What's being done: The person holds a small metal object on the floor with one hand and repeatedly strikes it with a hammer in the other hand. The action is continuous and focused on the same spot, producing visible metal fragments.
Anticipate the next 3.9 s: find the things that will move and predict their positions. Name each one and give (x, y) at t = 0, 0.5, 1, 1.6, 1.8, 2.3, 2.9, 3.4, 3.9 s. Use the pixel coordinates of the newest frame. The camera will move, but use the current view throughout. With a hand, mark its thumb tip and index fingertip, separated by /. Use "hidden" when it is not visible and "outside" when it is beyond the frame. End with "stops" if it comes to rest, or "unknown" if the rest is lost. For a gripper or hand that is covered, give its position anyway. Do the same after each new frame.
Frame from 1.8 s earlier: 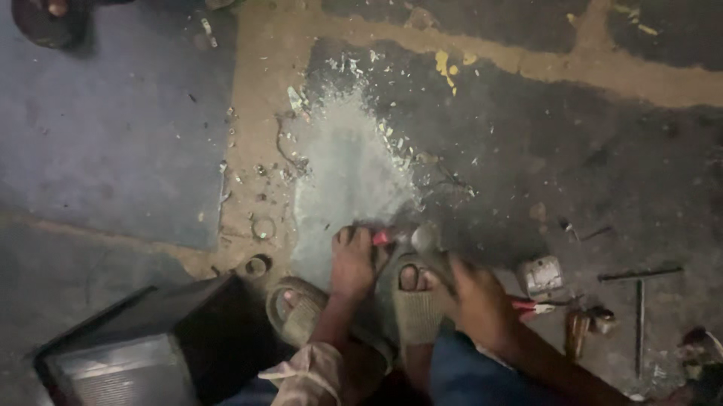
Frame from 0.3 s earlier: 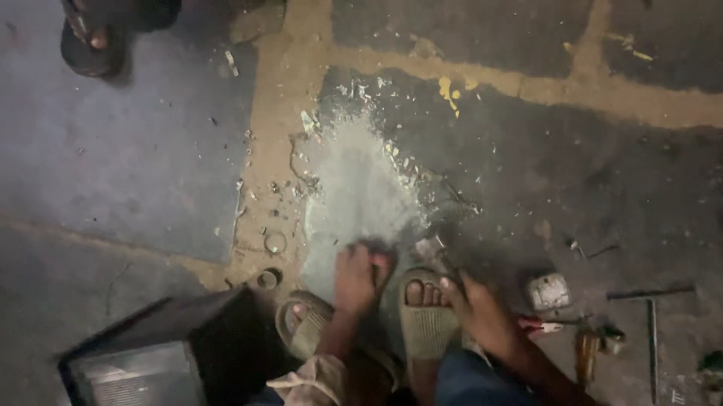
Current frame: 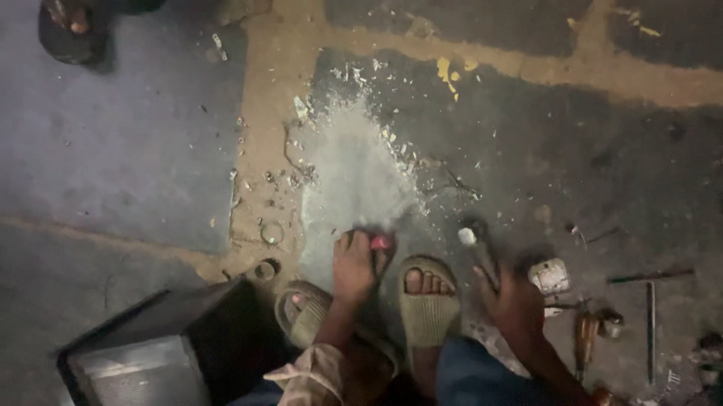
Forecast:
red-handled screwdriver: (378, 241) (380, 237) (402, 244) (416, 258) (426, 241) (406, 260) (421, 248) (393, 251) (400, 249)
small metal cylinder: hidden (368, 249) (365, 262) (360, 263) stops
left hand: (384, 252)/(371, 244) (383, 260)/(362, 234) (386, 265)/(347, 239) (382, 262)/(350, 244) (383, 259)/(352, 241) (377, 266)/(350, 244) (379, 265)/(350, 247) (378, 264)/(350, 255) (382, 272)/(349, 249)
right hand: (478, 277)/(501, 272) (379, 247)/(383, 220) (404, 253)/(414, 231) (422, 272)/(425, 252) (428, 259)/(429, 235) (426, 275)/(412, 251) (420, 260)/(428, 237) (394, 262)/(396, 240) (407, 262)/(410, 241)

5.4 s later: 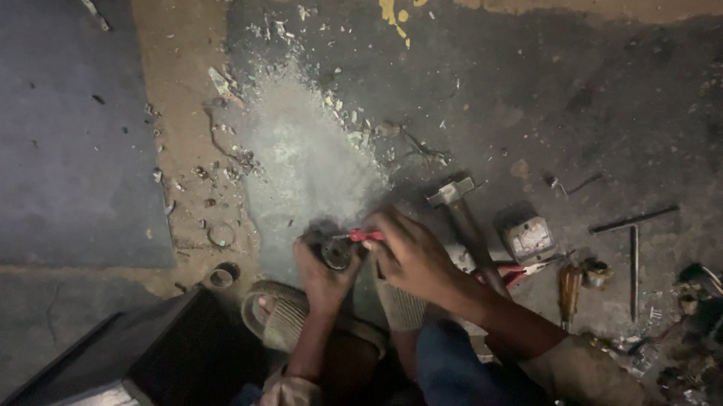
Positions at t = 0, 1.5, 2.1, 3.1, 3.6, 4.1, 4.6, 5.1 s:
hammer: (465, 223) (465, 223) (465, 223) (474, 206) (434, 210) (440, 228) stops
red-handled screwdriver: (360, 235) (346, 234) (347, 237) (354, 216) (355, 218) (351, 205) (356, 216) (353, 222)
small metal cylinder: (336, 251) (338, 243) hidden hidden hidden (342, 225) (341, 233) hidden
left hand: (356, 249)/(319, 233) (355, 246)/(318, 222) (346, 235)/(337, 228) (364, 215)/(345, 210) (362, 220)/(347, 214) (355, 224)/(324, 205) (358, 232)/(316, 206) (343, 231)/(325, 208)
right hand: (373, 245)/(369, 229) (353, 242)/(347, 216) (397, 231)/(415, 202) (462, 231)/(454, 222) (440, 232)/(462, 207) (351, 213)/(355, 191) (357, 225)/(358, 206) (337, 240)/(327, 216)

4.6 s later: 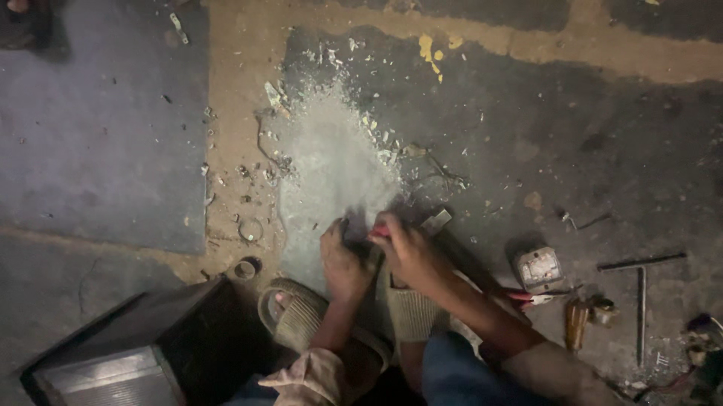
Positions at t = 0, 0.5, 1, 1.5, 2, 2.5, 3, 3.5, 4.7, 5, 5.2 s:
hammer: (458, 250) (458, 250) (454, 247) (448, 248) (575, 275) (579, 314) (472, 273) (473, 250) (473, 261) stops
red-handled screwdriver: (377, 231) (373, 237) (369, 243) (375, 238) (372, 232) (376, 232) (379, 231) (381, 242) (375, 236) (370, 234) (366, 236)
left hand: (376, 248)/(340, 218) (361, 245)/(348, 222) (373, 243)/(357, 231) (382, 238)/(364, 229) (379, 228)/(362, 219) (384, 233)/(364, 221) (378, 232)/(365, 217) (382, 244)/(365, 231) (377, 250)/(333, 234) (374, 249)/(332, 231) (373, 249)/(330, 227)
right hand: (377, 240)/(380, 223) (357, 252)/(351, 227) (435, 250)/(460, 231) (448, 267)/(450, 250) (465, 274)/(463, 264) (444, 279)/(445, 267) (440, 266)/(434, 251) (448, 265)/(469, 233) (378, 239)/(380, 227) (375, 239)/(377, 225) (367, 242)/(369, 228)

